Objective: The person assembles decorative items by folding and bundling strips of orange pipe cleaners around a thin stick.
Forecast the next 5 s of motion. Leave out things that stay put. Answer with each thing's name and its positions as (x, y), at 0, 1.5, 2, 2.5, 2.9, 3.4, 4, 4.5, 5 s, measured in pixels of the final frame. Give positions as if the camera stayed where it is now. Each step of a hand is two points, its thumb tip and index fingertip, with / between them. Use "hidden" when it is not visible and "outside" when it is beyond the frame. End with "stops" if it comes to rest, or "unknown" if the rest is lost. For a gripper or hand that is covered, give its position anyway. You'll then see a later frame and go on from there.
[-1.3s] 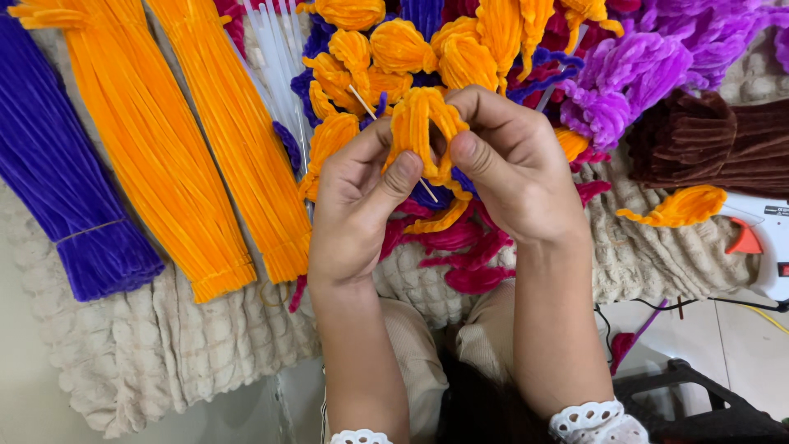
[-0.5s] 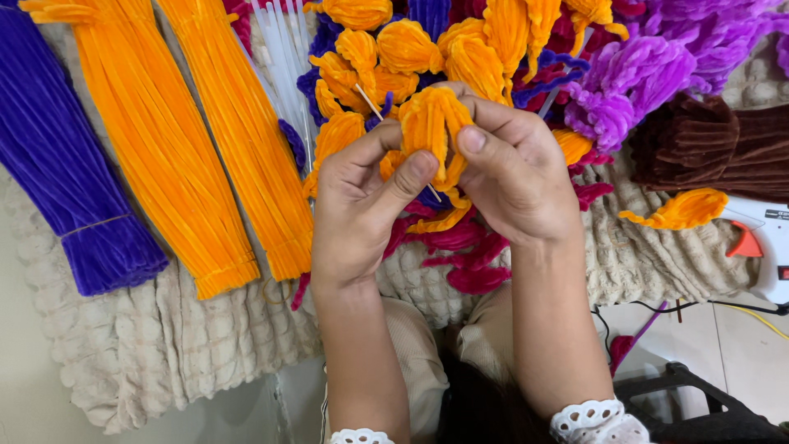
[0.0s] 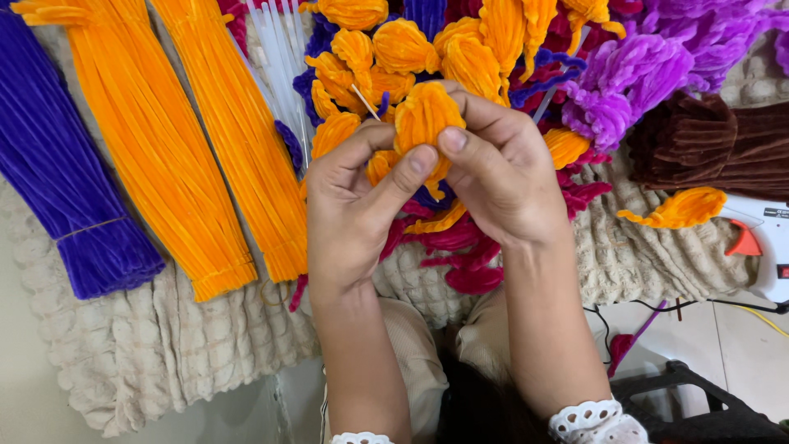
orange pipe cleaner petal: (427, 123) (440, 133) (444, 123) (442, 124) (441, 134) (434, 121) (419, 117) (419, 120) (448, 88)
left hand: (428, 153)/(428, 138) (412, 159)/(415, 137) (413, 146)/(409, 134) (446, 161)/(434, 150) (440, 164)/(436, 155) (429, 153)/(434, 135) (401, 134)/(409, 126) (406, 137)/(420, 128) (352, 123)/(345, 99)
right hand: (445, 134)/(418, 125) (457, 138)/(430, 131) (450, 140)/(436, 127) (450, 137)/(447, 142) (461, 143)/(444, 145) (445, 132)/(425, 122) (441, 128)/(414, 114) (453, 116)/(450, 139) (481, 80)/(481, 81)

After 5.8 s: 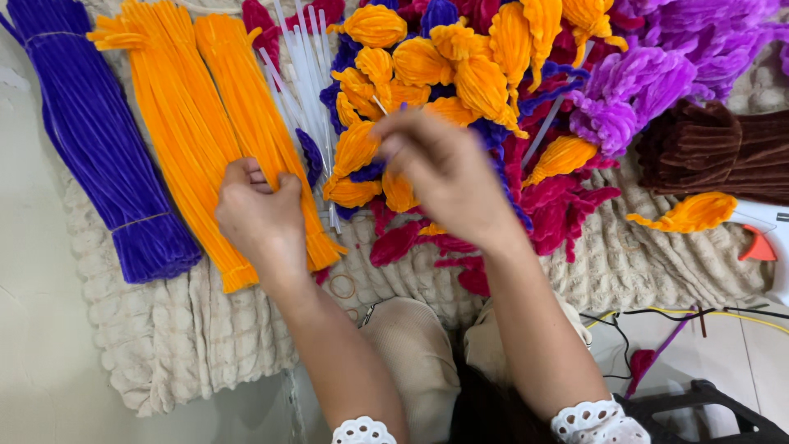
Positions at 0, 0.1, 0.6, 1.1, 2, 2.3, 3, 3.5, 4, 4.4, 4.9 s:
small bunch of orange pipe cleaners: hidden hidden hidden hidden (252, 138) (218, 146) (182, 203) (323, 107) (371, 130) (352, 135) (389, 128)
loose handful of orange pipe cleaners: hidden hidden hidden hidden hidden hidden hidden hidden (267, 129) (326, 131) (226, 133)
left hand: (280, 176)/(263, 170) (276, 184)/(258, 168) (290, 193)/(279, 200) (281, 194)/(269, 188) (275, 178)/(268, 168) (208, 169)/(234, 151) (149, 334)/(170, 328) (325, 198)/(339, 204) (285, 181)/(315, 186) (335, 184)/(355, 194) (267, 186)/(285, 203)
right hand: (392, 146)/(373, 136) (342, 213)/(330, 212) (302, 227)/(304, 188) (306, 242)/(302, 192) (309, 263)/(306, 216) (312, 252)/(307, 217) (277, 250)/(257, 200) (321, 163)/(315, 142) (360, 140)/(352, 143) (340, 148)/(335, 145) (378, 124)/(363, 127)

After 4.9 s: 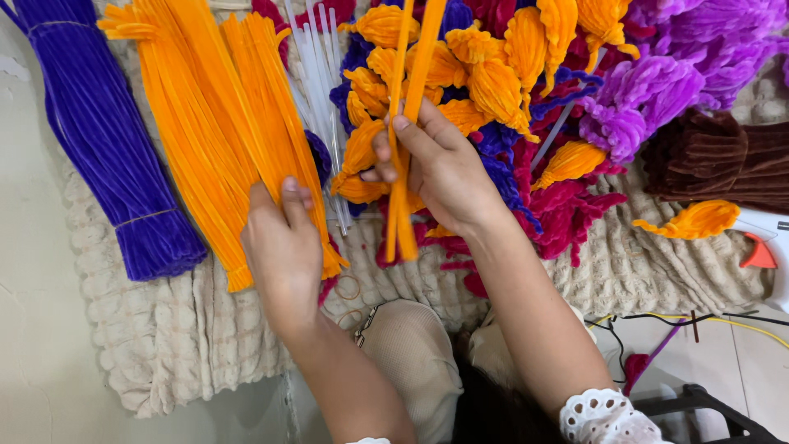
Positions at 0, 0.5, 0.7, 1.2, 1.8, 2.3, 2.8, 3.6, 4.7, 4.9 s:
small bunch of orange pipe cleaners: (408, 123) (369, 126) (364, 125) (417, 135) (462, 145) (506, 135) (501, 132) (431, 118) (419, 183) (427, 158)
loose handful of orange pipe cleaners: (244, 123) (276, 123) stops
left hand: (281, 178)/(297, 196) (331, 56)/(363, 18) (331, 67)/(374, 35) (421, 127)/(451, 144) (465, 153)/(489, 161) (507, 143)/(533, 157) (503, 142)/(532, 154) (427, 102)/(459, 124) (363, 97)/(381, 106) (382, 99)/(413, 106)
right hand: (397, 119)/(381, 121) (387, 171)/(369, 192) (386, 179)/(369, 201) (492, 94)/(488, 30) (513, 77)/(515, 38) (573, 57)/(566, 36) (586, 60)/outside (495, 94)/(458, 90) (416, 188)/(400, 184) (434, 180)/(422, 183)

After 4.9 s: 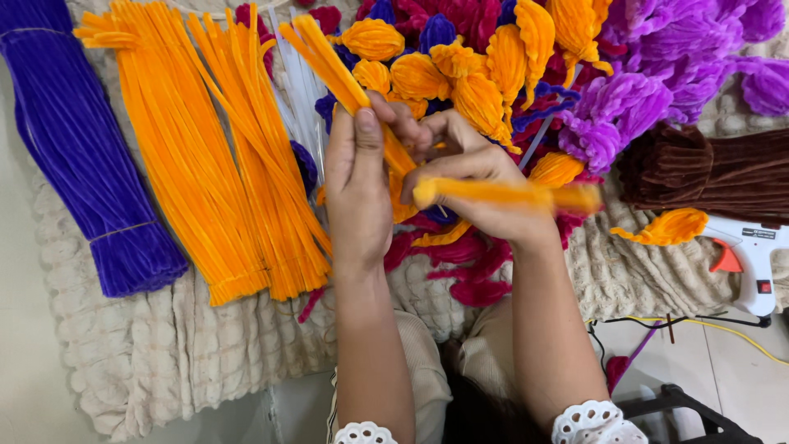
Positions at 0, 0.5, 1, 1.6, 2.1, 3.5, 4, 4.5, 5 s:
small bunch of orange pipe cleaners: (409, 170) (412, 166) (410, 147) (407, 134) (389, 132) (469, 155) (479, 161) stops
left hand: (363, 113)/(395, 120) (375, 115)/(410, 114) (384, 120)/(421, 124) (401, 123)/(444, 157) (363, 126)/(416, 101) (463, 168)/(487, 175) (473, 181)/(490, 193) (473, 178)/(492, 189) (470, 181)/(490, 175)
right hand: (416, 193)/(405, 194) (406, 200)/(435, 229) (415, 201)/(409, 222) (425, 219)/(423, 235) (408, 213)/(409, 237) (529, 117)/(434, 96) (506, 132)/(441, 172) (491, 134)/(437, 174) (488, 125)/(444, 181)

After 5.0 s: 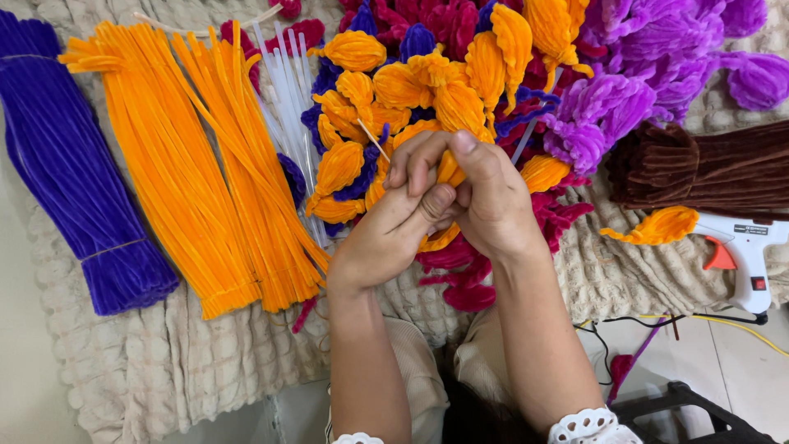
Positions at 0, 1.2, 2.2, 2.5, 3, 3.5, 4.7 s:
small bunch of orange pipe cleaners: (449, 170) (294, 172) (278, 179) (292, 177) (311, 182) (297, 182) (286, 177)
left hand: (449, 190)/(469, 183) (226, 173)/(262, 180) (214, 186)/(230, 200) (231, 182)/(252, 196) (251, 178)/(286, 194) (234, 180)/(268, 194) (209, 189)/(246, 200)
right hand: (455, 138)/(418, 193) (385, 186)/(392, 184) (379, 197)/(375, 125) (377, 184)/(365, 147) (368, 196)/(352, 175) (373, 183)/(363, 189) (373, 190)/(359, 173)

